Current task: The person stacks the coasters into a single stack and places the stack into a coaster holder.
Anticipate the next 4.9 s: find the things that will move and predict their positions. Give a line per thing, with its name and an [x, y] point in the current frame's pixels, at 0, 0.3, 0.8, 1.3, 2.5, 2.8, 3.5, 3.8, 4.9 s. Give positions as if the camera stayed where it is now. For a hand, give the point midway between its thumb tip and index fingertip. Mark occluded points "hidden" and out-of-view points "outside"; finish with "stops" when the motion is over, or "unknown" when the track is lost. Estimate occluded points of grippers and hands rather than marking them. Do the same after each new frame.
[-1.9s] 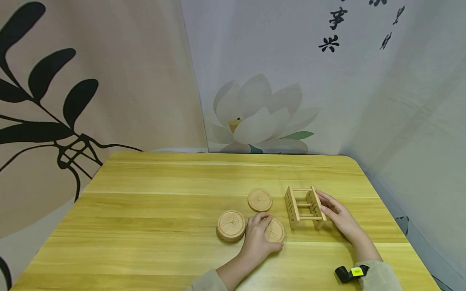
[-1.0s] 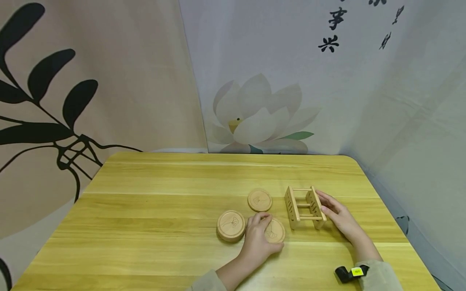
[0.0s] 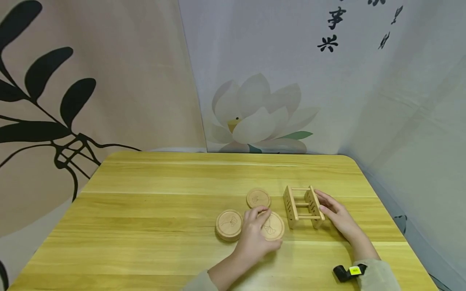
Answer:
round wooden coaster: [272, 226] [267, 226] [258, 225] [249, 223] [231, 221] stops
left hand: [271, 225] [268, 225] [259, 224] [250, 223] [232, 221] stops

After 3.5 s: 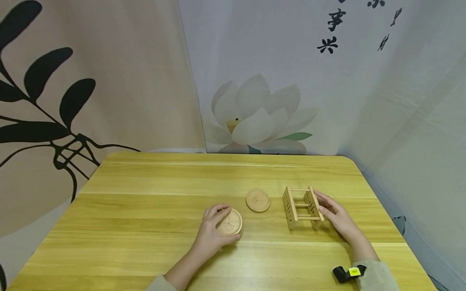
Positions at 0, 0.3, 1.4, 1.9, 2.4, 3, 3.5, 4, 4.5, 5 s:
left hand: [231, 221] [232, 222] [231, 222] [231, 220] [237, 216] [251, 207] [259, 204] [266, 202] stops

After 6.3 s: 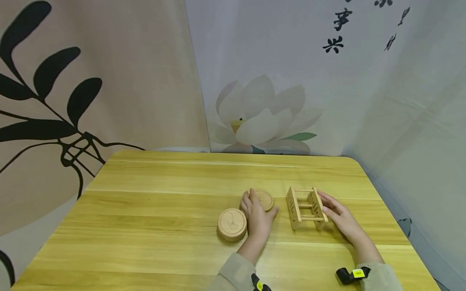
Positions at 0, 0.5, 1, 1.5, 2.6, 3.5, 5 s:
round wooden coaster: [263, 200] [262, 200] [262, 201] [264, 201] [270, 200] [274, 199] [264, 201]
left hand: [260, 197] [259, 197] [259, 198] [260, 198] [268, 197] [271, 196] [263, 201]

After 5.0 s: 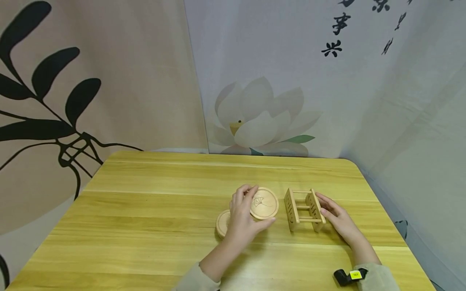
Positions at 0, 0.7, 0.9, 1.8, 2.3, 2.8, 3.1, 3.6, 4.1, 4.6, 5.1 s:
round wooden coaster: [264, 203] [252, 211] [249, 212] [232, 216] [229, 218] stops
left hand: [262, 202] [252, 210] [249, 212] [231, 216] [227, 218] [227, 220] stops

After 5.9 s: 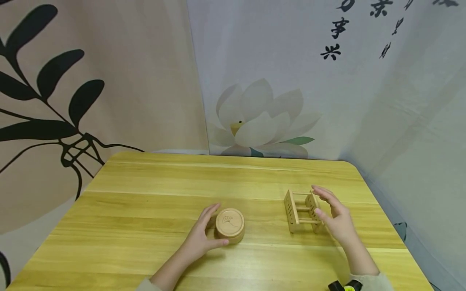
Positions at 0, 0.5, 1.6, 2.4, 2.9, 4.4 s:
right hand: [310, 200] [287, 213] [244, 227] [236, 228] stops

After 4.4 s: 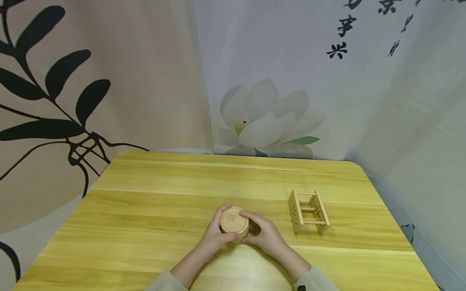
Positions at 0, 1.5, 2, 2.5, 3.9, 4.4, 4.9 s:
round wooden coaster: [234, 221] [234, 218] [234, 215] [236, 211] [246, 212] [244, 215] [244, 216]
stack of wooden coasters: [235, 225] [236, 223] [236, 221] [240, 216] [253, 217] [251, 220] [252, 221]
left hand: [231, 219] [231, 217] [229, 214] [230, 207] [240, 210] [242, 216] [244, 216]
right hand: [237, 227] [239, 224] [241, 221] [243, 215] [246, 217] [245, 221] [245, 223]

